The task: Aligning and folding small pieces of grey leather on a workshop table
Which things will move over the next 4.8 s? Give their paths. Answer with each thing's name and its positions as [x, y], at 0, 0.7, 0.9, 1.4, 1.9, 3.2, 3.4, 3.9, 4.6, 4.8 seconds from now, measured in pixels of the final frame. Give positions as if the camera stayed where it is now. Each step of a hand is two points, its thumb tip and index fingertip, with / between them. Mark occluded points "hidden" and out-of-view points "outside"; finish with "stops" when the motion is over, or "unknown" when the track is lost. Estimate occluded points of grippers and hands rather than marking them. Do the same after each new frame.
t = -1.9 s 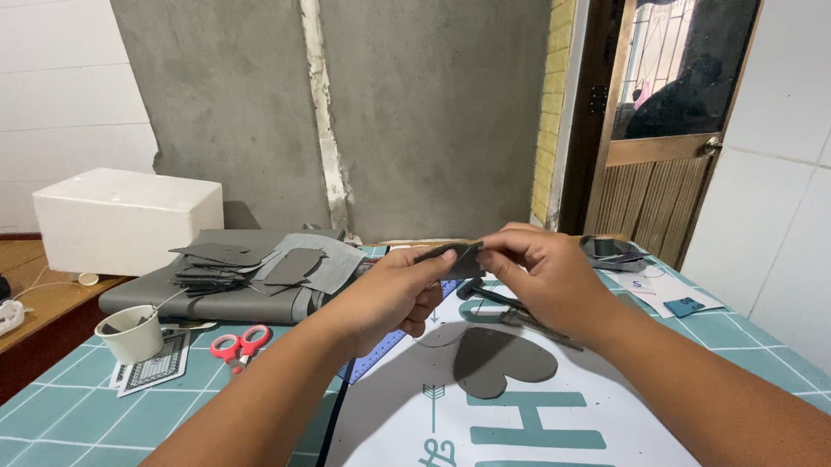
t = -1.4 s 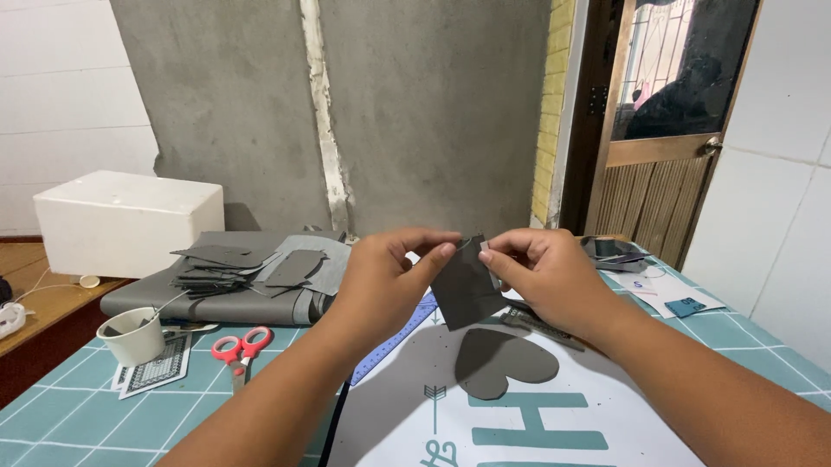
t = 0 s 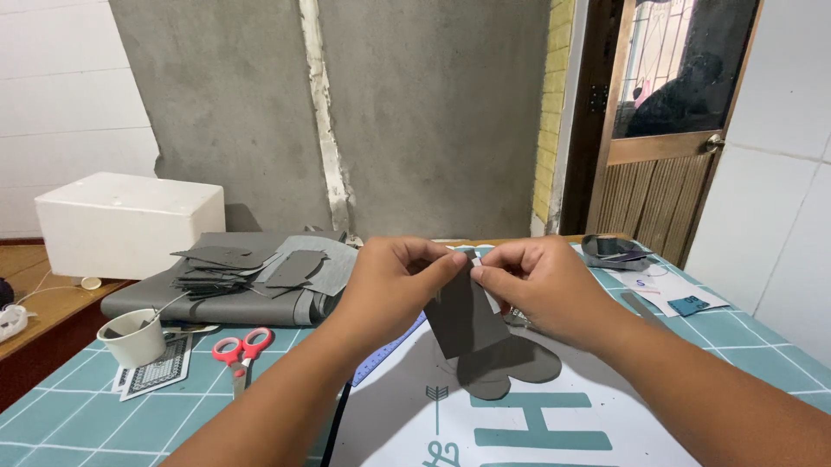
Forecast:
grey rectangular leather piece with pale folded edge: [465, 310] [453, 294] [450, 293] [456, 300] [456, 303] [462, 233] [453, 229] [441, 224] [458, 287] [452, 302]
sewing needle with thin thread: hidden hidden hidden [472, 265] [477, 262] hidden hidden [479, 260] [488, 252] [478, 260]
left hand: [464, 262]/[464, 262] [440, 258]/[447, 261] [437, 250]/[444, 252] [445, 257]/[452, 256] [449, 260]/[458, 256] [469, 245]/[475, 252] [460, 248]/[456, 264] [455, 250]/[448, 263] [451, 244]/[456, 242] [464, 248]/[467, 244]
right hand: [479, 277]/[472, 288] [511, 248]/[478, 234] [490, 247]/[484, 215] [481, 270]/[485, 277] [485, 267]/[489, 276] [469, 268]/[470, 273] [476, 276]/[474, 275] [482, 288]/[477, 279] [490, 266]/[496, 277] [478, 274]/[484, 292]

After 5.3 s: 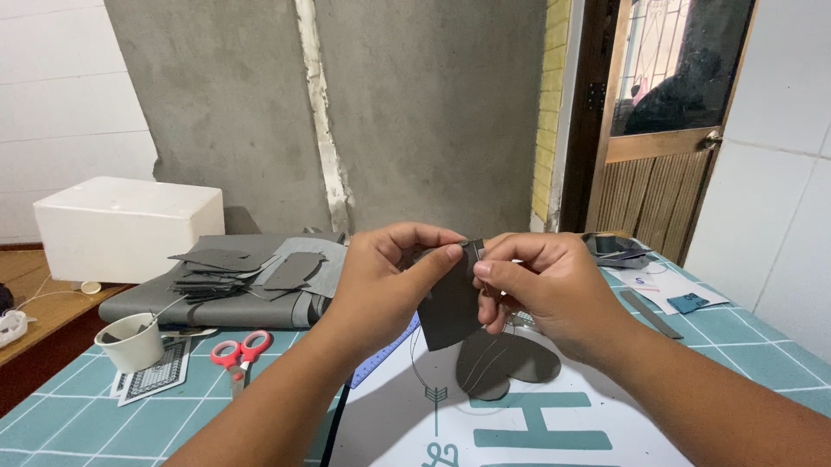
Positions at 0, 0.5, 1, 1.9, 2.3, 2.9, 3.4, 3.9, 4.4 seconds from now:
grey rectangular leather piece with pale folded edge: [452, 300] [452, 298] [459, 238] [420, 269] [423, 278] [426, 280] [427, 272] [427, 259] [495, 232]
left hand: [460, 249]/[463, 243] [459, 250]/[463, 244] [444, 233]/[461, 240] [410, 251]/[422, 255] [416, 257]/[425, 258] [417, 261]/[427, 261] [422, 255]/[430, 255] [426, 241]/[430, 239] [493, 230]/[494, 221]
right hand: [477, 267]/[478, 285] [479, 267]/[478, 287] [481, 260]/[478, 265] outside/[418, 328] outside/[417, 417] outside/[416, 421] [459, 447]/[458, 387] [452, 303]/[465, 313] [448, 287]/[455, 304]

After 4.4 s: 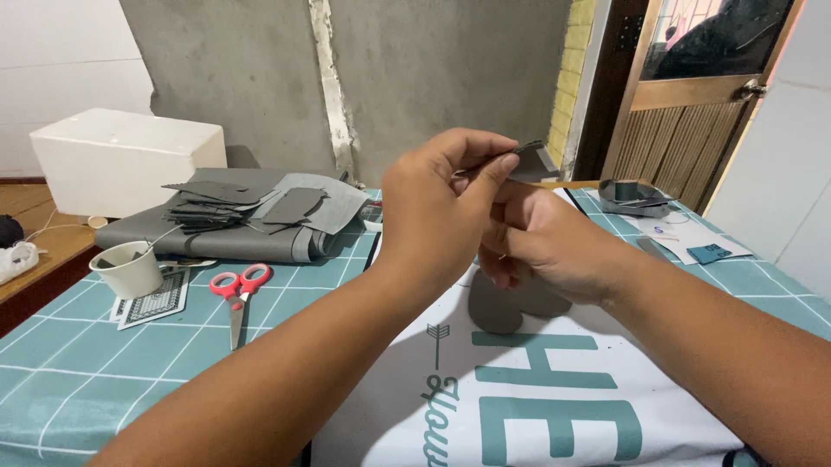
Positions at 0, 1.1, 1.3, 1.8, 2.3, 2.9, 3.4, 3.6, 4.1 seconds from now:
grey rectangular leather piece with pale folded edge: [517, 161] [307, 110] [346, 127] [469, 170] [479, 158] [496, 157] [524, 108] [530, 111] [530, 114]
sewing needle with thin thread: hidden [551, 145] [552, 142] [554, 131] [517, 172] [525, 175] [532, 177] [529, 185] [525, 191]
left hand: [515, 158]/[516, 148] [266, 96]/[258, 94] [312, 107]/[310, 98] [457, 150]/[462, 168] [477, 164]/[476, 181] [473, 157]/[475, 154] [474, 171]/[476, 163] [472, 175]/[481, 170] [473, 172]/[477, 172]
right hand: [459, 222]/[466, 242] [559, 143]/[555, 146] [599, 111]/[603, 114] [559, 150]/[557, 133] [549, 160]/[527, 171] [547, 183]/[538, 177] [550, 194]/[548, 185] [554, 196]/[545, 187] [547, 200]/[543, 196]

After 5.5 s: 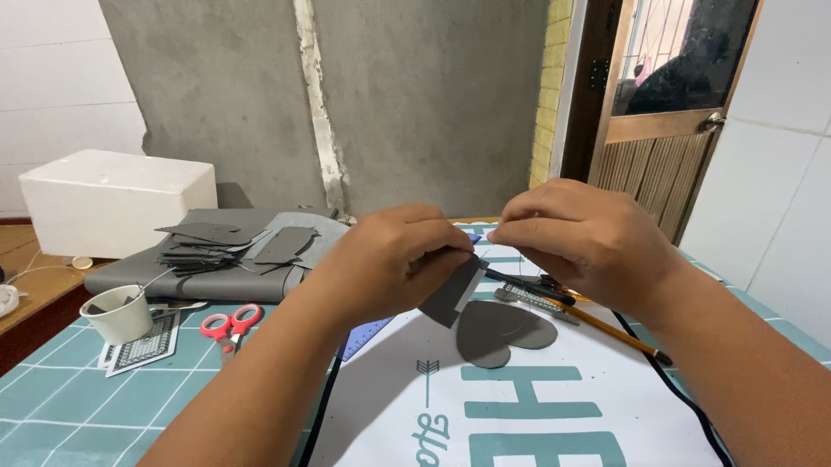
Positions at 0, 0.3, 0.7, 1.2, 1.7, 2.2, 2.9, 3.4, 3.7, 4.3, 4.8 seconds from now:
grey rectangular leather piece with pale folded edge: [451, 287] [447, 299] [453, 313] [458, 314] [457, 319] [452, 277] [456, 278] [455, 279] [455, 279] [461, 257] [461, 260]
sewing needle with thin thread: [484, 241] [484, 249] [488, 261] [484, 256] [486, 261] [504, 224] [481, 248] [479, 248] [479, 249] [482, 247] [484, 233]
left hand: [459, 252]/[467, 251] [465, 259]/[470, 258] [470, 261]/[474, 267] [469, 260]/[472, 271] [471, 265]/[471, 275] [449, 229]/[452, 237] [454, 232]/[458, 241] [454, 234]/[456, 246] [456, 239]/[456, 243] [455, 236]/[459, 235] [462, 234]/[463, 226]
right hand: [508, 236]/[495, 232] [505, 249]/[491, 242] [495, 265]/[492, 258] [494, 260]/[486, 254] [492, 261]/[490, 256] [511, 219]/[514, 233] [481, 250]/[494, 270] [480, 251]/[491, 271] [480, 254]/[489, 271] [491, 256]/[493, 268] [489, 240]/[490, 260]

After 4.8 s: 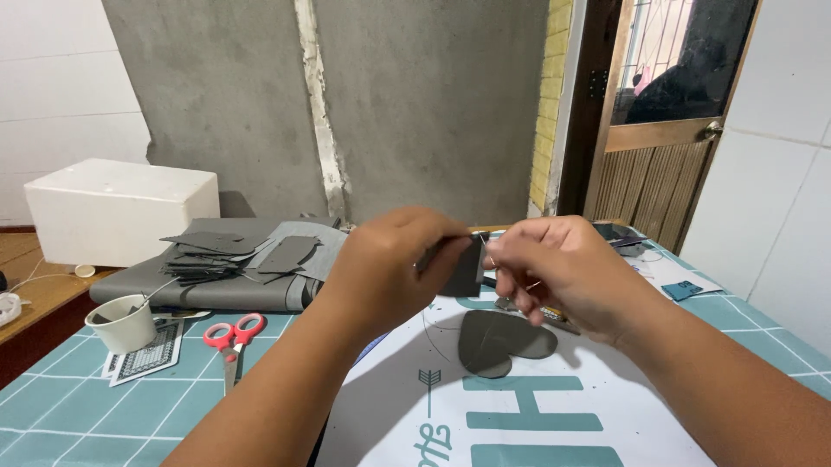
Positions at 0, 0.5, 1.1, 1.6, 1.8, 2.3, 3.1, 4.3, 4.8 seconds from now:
grey rectangular leather piece with pale folded edge: [462, 269] [474, 299] [473, 290] [467, 271] [462, 269] [461, 272] [460, 281] [499, 268] [518, 277]
sewing needle with thin thread: [484, 241] [490, 245] [558, 177] [604, 167] [621, 172] [655, 185] [665, 196] [526, 199] [505, 247]
left hand: [463, 243]/[463, 235] [470, 253]/[476, 254] [462, 245]/[466, 242] [444, 240]/[458, 233] [439, 236]/[447, 238] [439, 236]/[447, 242] [450, 242]/[454, 252] [454, 255]/[463, 242] [474, 292]/[482, 275]
right hand: [490, 249]/[491, 269] [493, 248]/[486, 239] [581, 182]/[576, 182] [652, 160]/[614, 153] [664, 167]/[656, 162] [699, 187]/[690, 174] [695, 191]/[697, 179] [556, 199]/[540, 205] [502, 248]/[498, 253]

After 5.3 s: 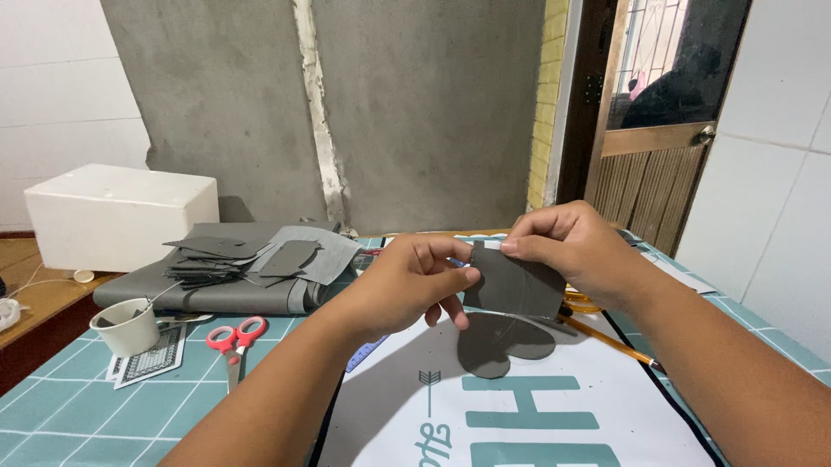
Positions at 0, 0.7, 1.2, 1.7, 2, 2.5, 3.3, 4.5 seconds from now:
grey rectangular leather piece with pale folded edge: [514, 280] [440, 206] [392, 180] [366, 170] [373, 167] [423, 176] [404, 169] [426, 179]
sewing needle with thin thread: [503, 249] [594, 179] [570, 195] [637, 170] [597, 158] [499, 235] [444, 288] [482, 232]
left hand: [474, 278]/[491, 266] [407, 206]/[409, 223] [369, 195]/[368, 178] [363, 200]/[372, 172] [386, 197]/[385, 167] [434, 215]/[440, 187] [452, 223]/[433, 184] [462, 245]/[449, 196]
right hand: [503, 250]/[500, 260] [613, 174]/[601, 156] [582, 192]/[569, 180] [647, 172]/[652, 146] [612, 165]/[634, 144] [508, 237]/[502, 240] [446, 293]/[443, 290] [490, 235]/[486, 232]

